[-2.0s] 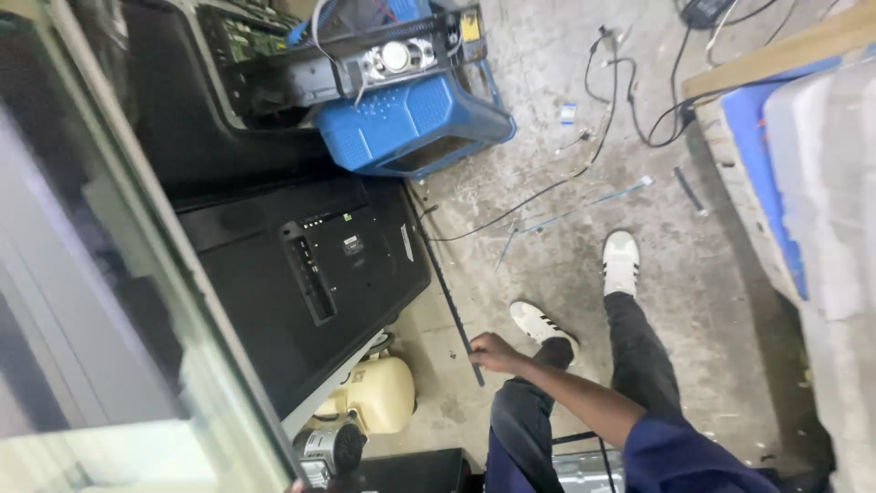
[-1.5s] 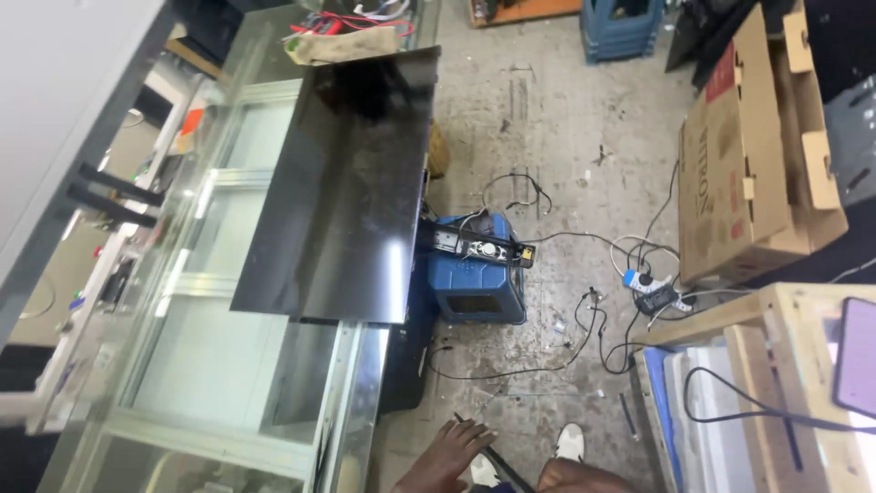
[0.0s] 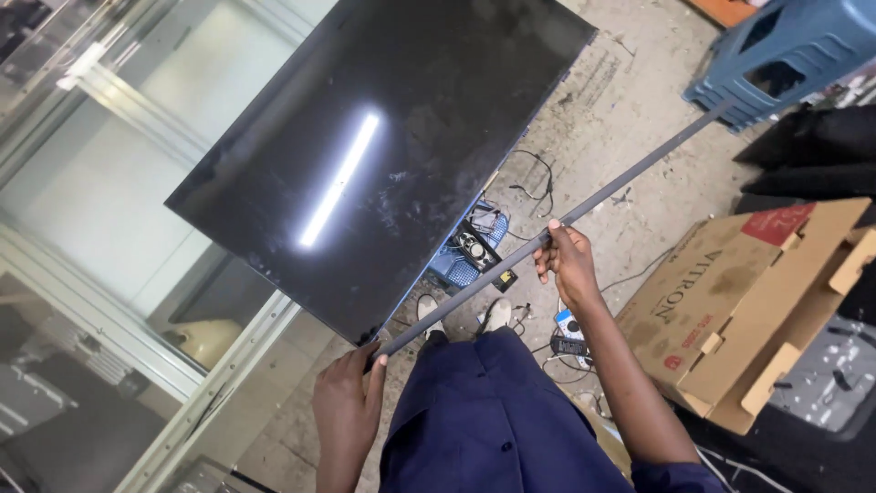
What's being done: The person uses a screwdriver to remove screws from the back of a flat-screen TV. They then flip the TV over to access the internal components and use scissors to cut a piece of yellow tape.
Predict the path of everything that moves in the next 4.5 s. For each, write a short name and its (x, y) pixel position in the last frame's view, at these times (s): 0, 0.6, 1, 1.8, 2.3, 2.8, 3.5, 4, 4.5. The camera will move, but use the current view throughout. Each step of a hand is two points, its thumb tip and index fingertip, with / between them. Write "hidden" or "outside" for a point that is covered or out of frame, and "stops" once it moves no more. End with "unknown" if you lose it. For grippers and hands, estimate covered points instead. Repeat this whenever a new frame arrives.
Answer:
long black bezel strip: (550, 233) (503, 188) (488, 191) (484, 182) (486, 179) (480, 187) (481, 186) (482, 188) (486, 181)
left hand: (384, 358)/(379, 345) (398, 372)/(389, 369) (388, 358)/(376, 355) (370, 353)/(356, 352) (369, 350)/(357, 349) (368, 348)/(359, 351) (371, 348)/(359, 352) (372, 350)/(356, 351) (383, 364)/(370, 364)
right hand: (552, 220)/(548, 242) (506, 175)/(513, 199) (496, 169)/(506, 194) (485, 172)/(486, 195) (486, 173)/(486, 193) (566, 90)/(561, 103) (564, 77)/(561, 87) (571, 76)/(560, 91) (576, 105)/(567, 110)

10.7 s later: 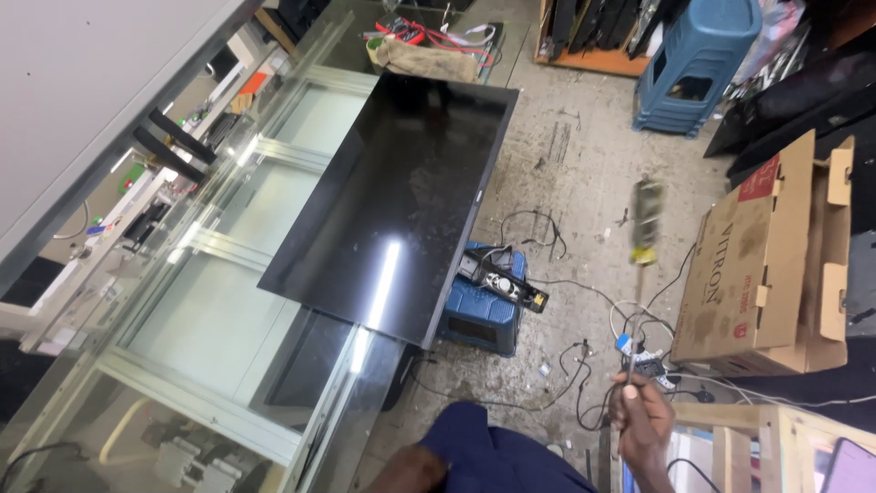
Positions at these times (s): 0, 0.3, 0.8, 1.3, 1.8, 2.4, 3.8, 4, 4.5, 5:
long screwdriver with yellow handle: (639, 294) (745, 386) (723, 401) (706, 398) (707, 394) (715, 396) (536, 374) (515, 375) (502, 374) (501, 370)
left hand: (467, 446)/(429, 464) (478, 351)/(484, 384) (483, 341)/(532, 320) (479, 346)/(539, 327) (502, 354)/(539, 340) (532, 378)/(536, 370) (428, 355)/(438, 370) (425, 364)/(423, 366) (406, 355)/(406, 358) (413, 349)/(412, 359)
right hand: (628, 388)/(614, 380) (688, 409)/(692, 398) (650, 401)/(666, 398) (628, 393)/(644, 393) (631, 388)/(647, 390) (642, 388)/(658, 390) (519, 367)/(526, 370) (503, 373)/(511, 371) (499, 376)/(492, 367) (485, 366)/(491, 363)

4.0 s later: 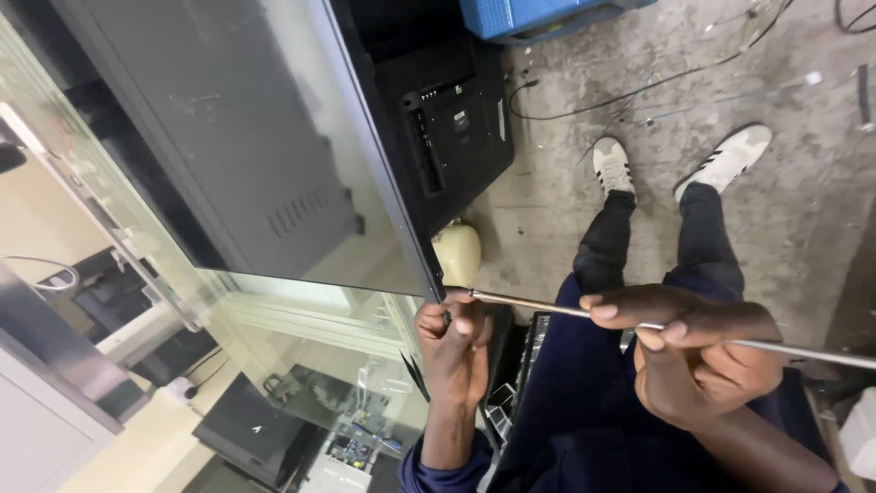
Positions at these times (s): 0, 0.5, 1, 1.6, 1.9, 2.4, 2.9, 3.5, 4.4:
long screwdriver with yellow handle: (698, 337) (654, 300) (646, 289) (638, 301) (632, 308) (634, 292) (631, 288) (633, 293) (657, 278)
left hand: (463, 319)/(468, 304) (425, 312)/(429, 311) (425, 304)/(438, 308) (426, 302)/(441, 293) (427, 302)/(422, 321) (430, 301)/(421, 318) (435, 302)/(423, 315) (434, 299)/(428, 313) (476, 291)/(513, 271)
right hand: (653, 333)/(678, 327) (644, 302)/(615, 302) (594, 299)/(609, 288) (570, 295)/(584, 284) (553, 305)/(584, 287) (562, 288)/(582, 277) (554, 283)/(577, 281) (564, 294)/(561, 277) (555, 264)/(596, 301)

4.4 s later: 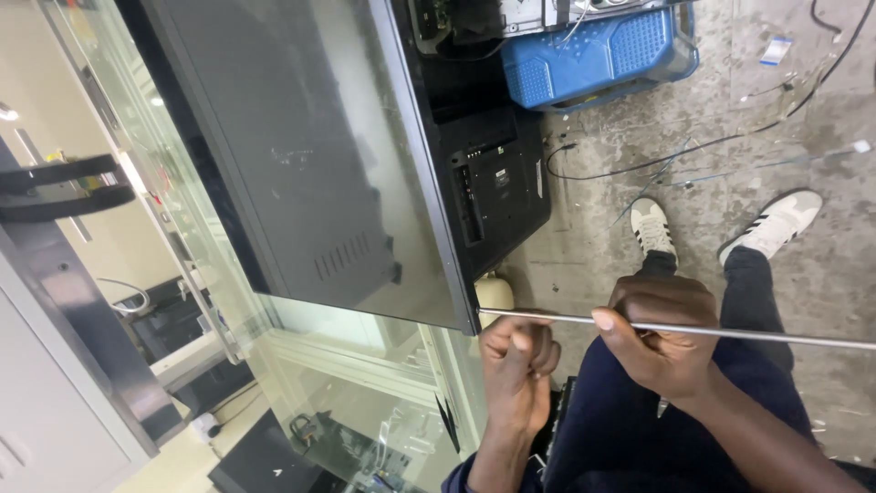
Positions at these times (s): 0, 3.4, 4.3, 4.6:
long screwdriver with yellow handle: (691, 330) (846, 324) (833, 322) (809, 334)
left hand: (515, 336)/(551, 320) (423, 344)/(448, 366) (424, 344)/(449, 365) (431, 357)/(454, 350)
right hand: (592, 311)/(633, 351) outside outside unknown

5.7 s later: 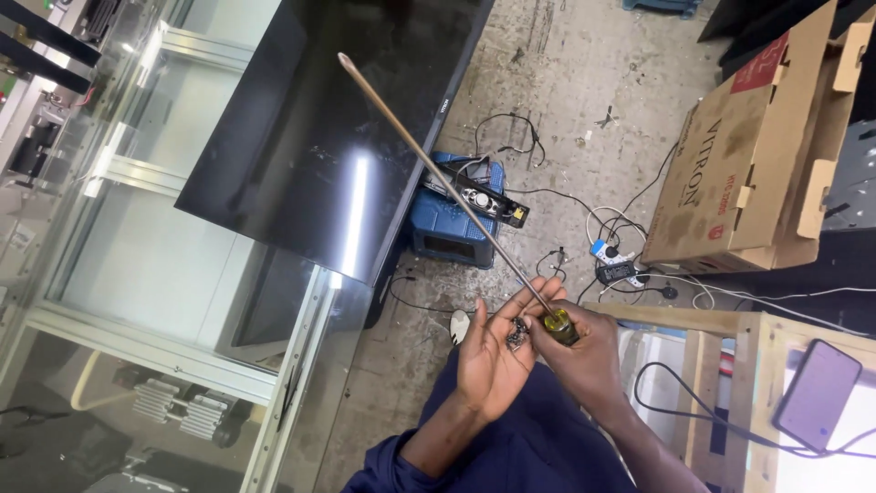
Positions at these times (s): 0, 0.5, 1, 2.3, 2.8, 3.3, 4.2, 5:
long screwdriver with yellow handle: (458, 199) (446, 137) (574, 74) (565, 211) (565, 208) (553, 203) (539, 201) (538, 205)
handful of small black screws: (517, 333) (494, 276) hidden hidden (456, 172) (438, 190) stops
left hand: (478, 296)/(544, 279) (478, 246)/(520, 228) (550, 216)/(560, 213) (433, 133)/(432, 139) (446, 150)/(450, 154) (418, 168)/(426, 170) (418, 173)/(421, 178) (420, 172)/(422, 178)
right hand: (526, 318)/(528, 317) (505, 260)/(507, 259) (564, 200)/(565, 198) (658, 237)/(628, 214) (637, 225)/(627, 218) (624, 224)/(615, 215) (606, 219)/(597, 209) (607, 214)/(605, 229)

